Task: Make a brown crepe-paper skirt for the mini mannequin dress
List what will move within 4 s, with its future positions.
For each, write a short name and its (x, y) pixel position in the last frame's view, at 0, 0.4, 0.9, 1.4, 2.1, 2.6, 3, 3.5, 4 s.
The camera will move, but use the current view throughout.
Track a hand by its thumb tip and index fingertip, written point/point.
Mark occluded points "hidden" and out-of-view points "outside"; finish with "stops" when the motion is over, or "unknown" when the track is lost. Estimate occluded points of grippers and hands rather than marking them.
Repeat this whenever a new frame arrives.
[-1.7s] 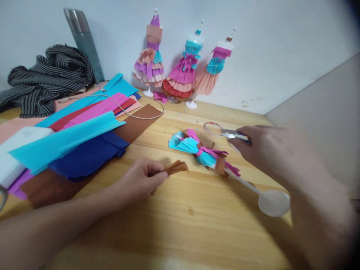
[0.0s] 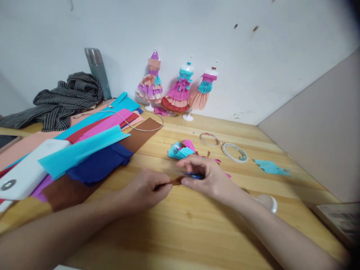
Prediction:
pleated brown crepe paper: (175, 181) (197, 166) (210, 148) (211, 143) (200, 139) (198, 139) (201, 137) (203, 137) (204, 139)
small dark-handled thread snips: (191, 175) (237, 146) (235, 145) (244, 141) (235, 141) (234, 141) (259, 137) (231, 141) (227, 146)
left hand: (166, 186)/(157, 195) (182, 167)/(173, 177) (198, 151)/(193, 157) (206, 151)/(210, 148) (211, 142)/(207, 146) (210, 141)/(207, 143) (207, 137)/(201, 141) (210, 138)/(208, 136) (210, 141)/(208, 140)
right hand: (181, 179)/(179, 170) (215, 143)/(198, 147) (207, 154)/(209, 152) (214, 147)/(225, 151) (211, 141)/(214, 148) (211, 140)/(214, 147) (248, 141)/(235, 149) (237, 141)/(229, 151) (230, 147)/(227, 158)

